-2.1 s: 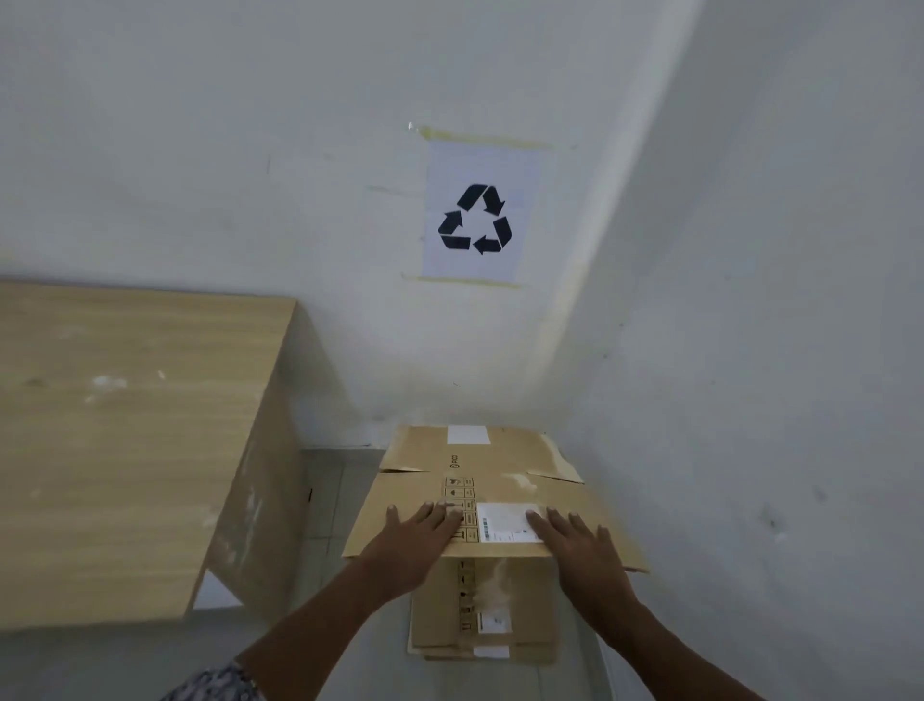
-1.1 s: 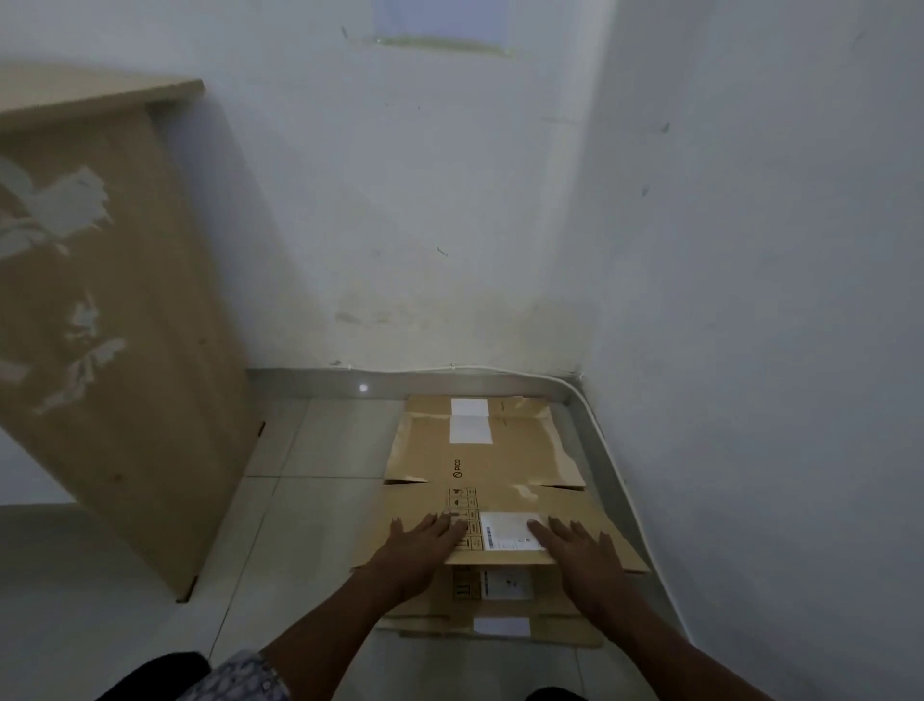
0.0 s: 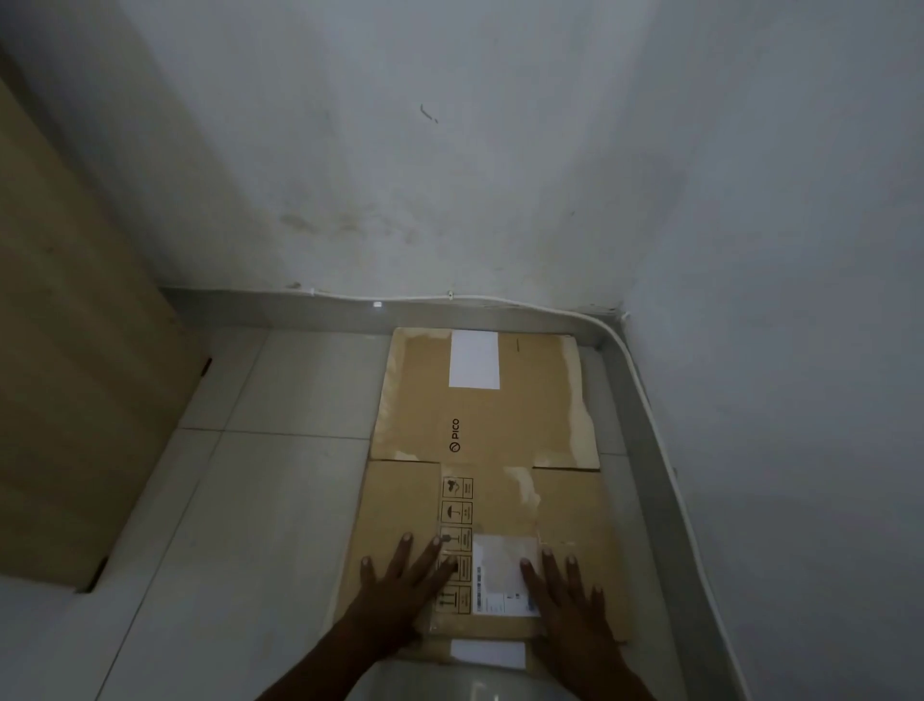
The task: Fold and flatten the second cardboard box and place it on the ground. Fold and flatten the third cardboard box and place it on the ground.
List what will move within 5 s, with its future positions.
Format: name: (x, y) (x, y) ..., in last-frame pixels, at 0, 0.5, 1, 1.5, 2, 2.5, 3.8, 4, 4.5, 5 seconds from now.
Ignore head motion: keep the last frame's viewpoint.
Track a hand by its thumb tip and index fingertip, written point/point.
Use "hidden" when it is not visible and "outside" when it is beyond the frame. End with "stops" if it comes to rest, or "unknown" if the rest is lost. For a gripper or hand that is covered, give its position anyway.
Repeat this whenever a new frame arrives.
left hand: (417, 640)/(450, 552) (413, 640)/(446, 557) (422, 583)/(430, 536) (318, 563)/(325, 517) unknown
right hand: (533, 628)/(529, 556) (522, 633)/(520, 561) (507, 583)/(514, 530) (472, 593)/(476, 537) unknown

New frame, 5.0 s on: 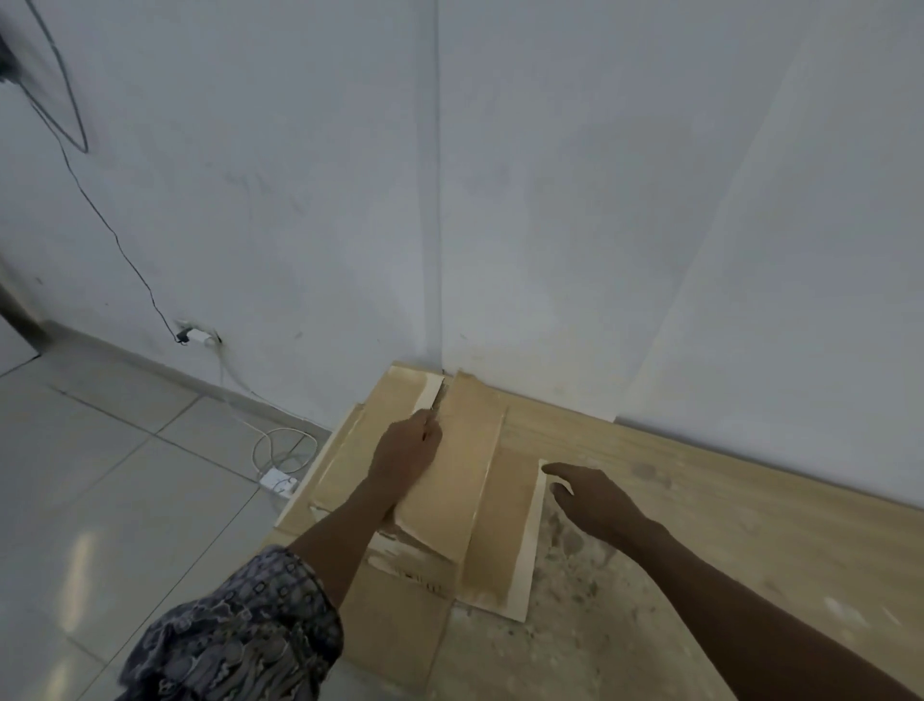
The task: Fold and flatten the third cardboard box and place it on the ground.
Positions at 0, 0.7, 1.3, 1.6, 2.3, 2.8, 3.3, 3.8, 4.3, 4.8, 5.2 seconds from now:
cardboard box with battery warning mark: (419, 484) (465, 495) (697, 569) (707, 571) (673, 553) (666, 545) (681, 549) (676, 575) (629, 589) (661, 605) (632, 584)
left hand: (433, 421)/(431, 422) (490, 428)/(490, 438) (673, 524)/(687, 515) (730, 592)/(703, 572) (616, 511)/(608, 490) (661, 533)/(610, 524) (643, 508)/(605, 505) (666, 530)/(582, 496) (650, 511)/(639, 460) (716, 541)/(718, 542) (625, 499)/(638, 501)
right hand: (555, 482)/(542, 465) (573, 476)/(585, 439) (887, 562)/(878, 506) (886, 564)/(880, 517) (782, 533)/(792, 516) (739, 508)/(763, 462) (781, 458)/(780, 465) (751, 483)/(755, 488) (711, 491)/(718, 514) (673, 480)/(685, 498) (677, 479)/(664, 452)

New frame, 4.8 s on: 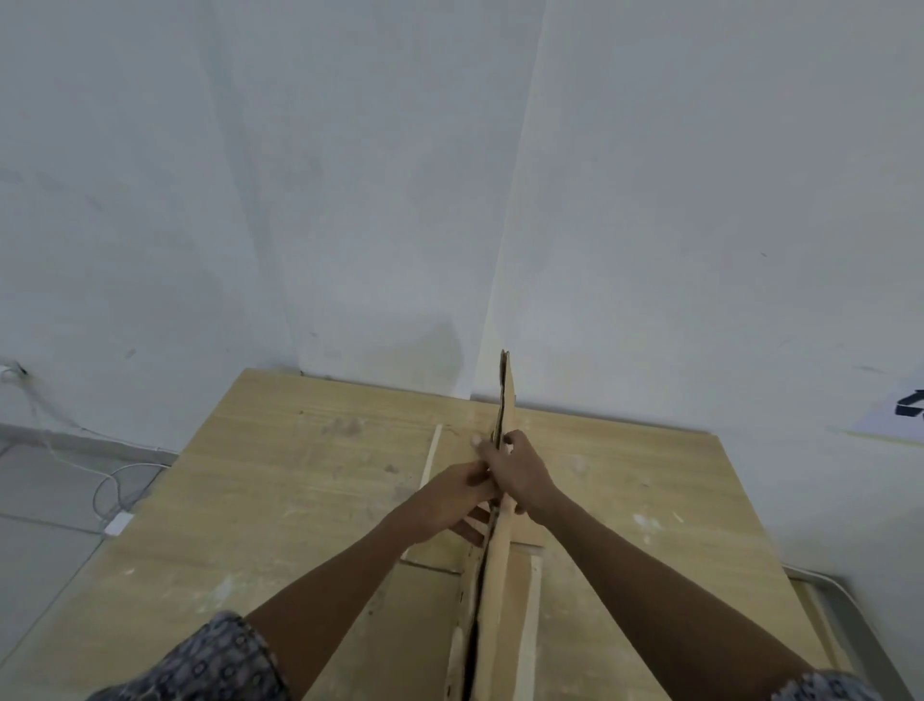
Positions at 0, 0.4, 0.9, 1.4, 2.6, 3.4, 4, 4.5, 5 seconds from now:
cardboard box with battery warning mark: (491, 549) (466, 538) (393, 461) (439, 529) (449, 509) (450, 490) (448, 511) (441, 539) (442, 539)
left hand: (507, 480)/(515, 481) (441, 460)/(457, 461) (381, 423)/(391, 406) (412, 510)/(428, 495) (446, 499)/(457, 446) (458, 472)/(461, 411) (459, 466)/(454, 419) (433, 519)/(435, 482) (421, 601)/(422, 556)
right hand: (478, 436)/(495, 451) (481, 434)/(475, 414) (486, 382)/(478, 368) (521, 496)/(536, 471) (471, 467)/(494, 453) (464, 442)/(500, 414) (440, 481)/(478, 442) (428, 544)/(463, 523) (408, 624)/(449, 573)

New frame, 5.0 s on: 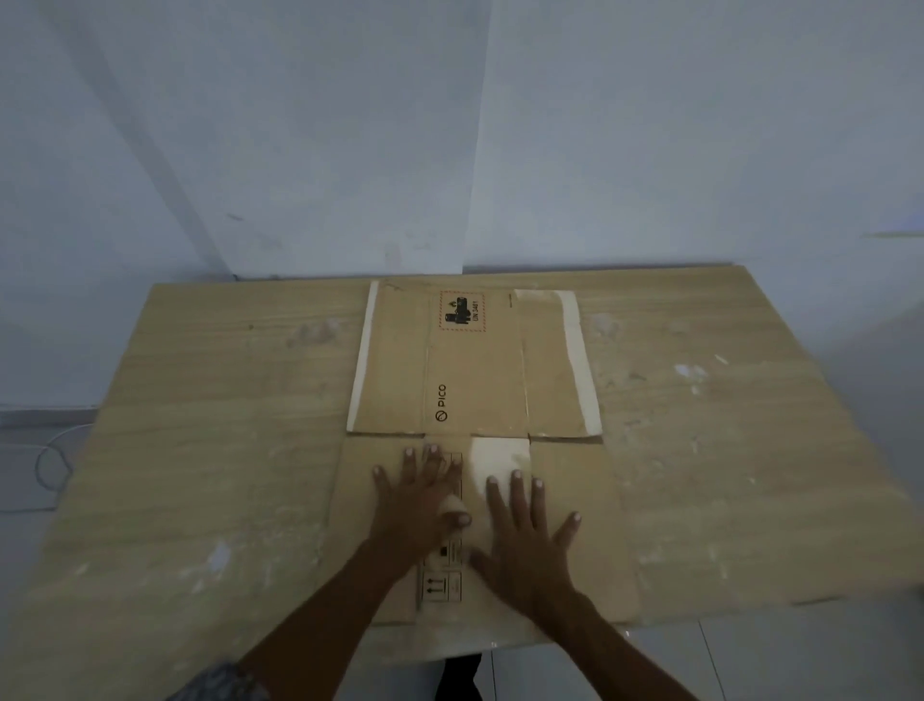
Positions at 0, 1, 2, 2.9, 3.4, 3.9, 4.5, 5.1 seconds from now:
cardboard box with battery warning mark: (476, 441) (480, 437) (510, 429) (874, 482) outside outside outside outside
left hand: (469, 514)/(454, 463) (455, 611)/(470, 498) (453, 523)/(492, 465) (859, 578)/(866, 522) outside outside outside (906, 513)/(923, 486)
right hand: (462, 543)/(495, 476) (505, 598)/(498, 486) (633, 508)/(574, 461) outside outside outside outside outside

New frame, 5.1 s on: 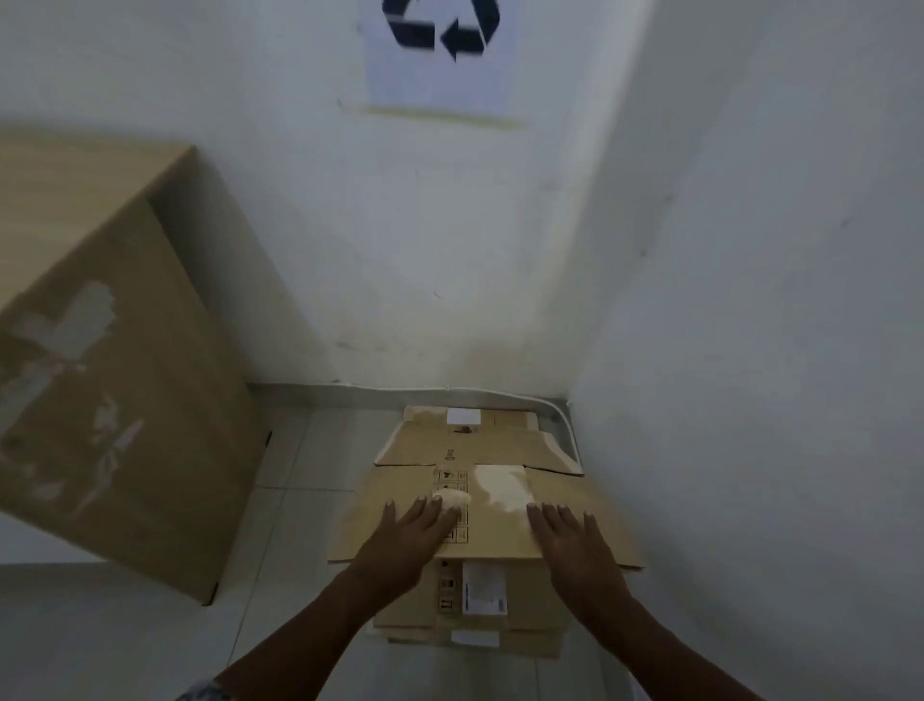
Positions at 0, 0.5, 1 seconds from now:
cardboard box with battery warning mark: (479, 481) (470, 525) (469, 523)
left hand: (409, 539)/(451, 497) (417, 585)/(450, 553) (421, 638)/(447, 569)
right hand: (563, 594)/(540, 531) (524, 592)/(501, 554) (516, 613)/(502, 566)

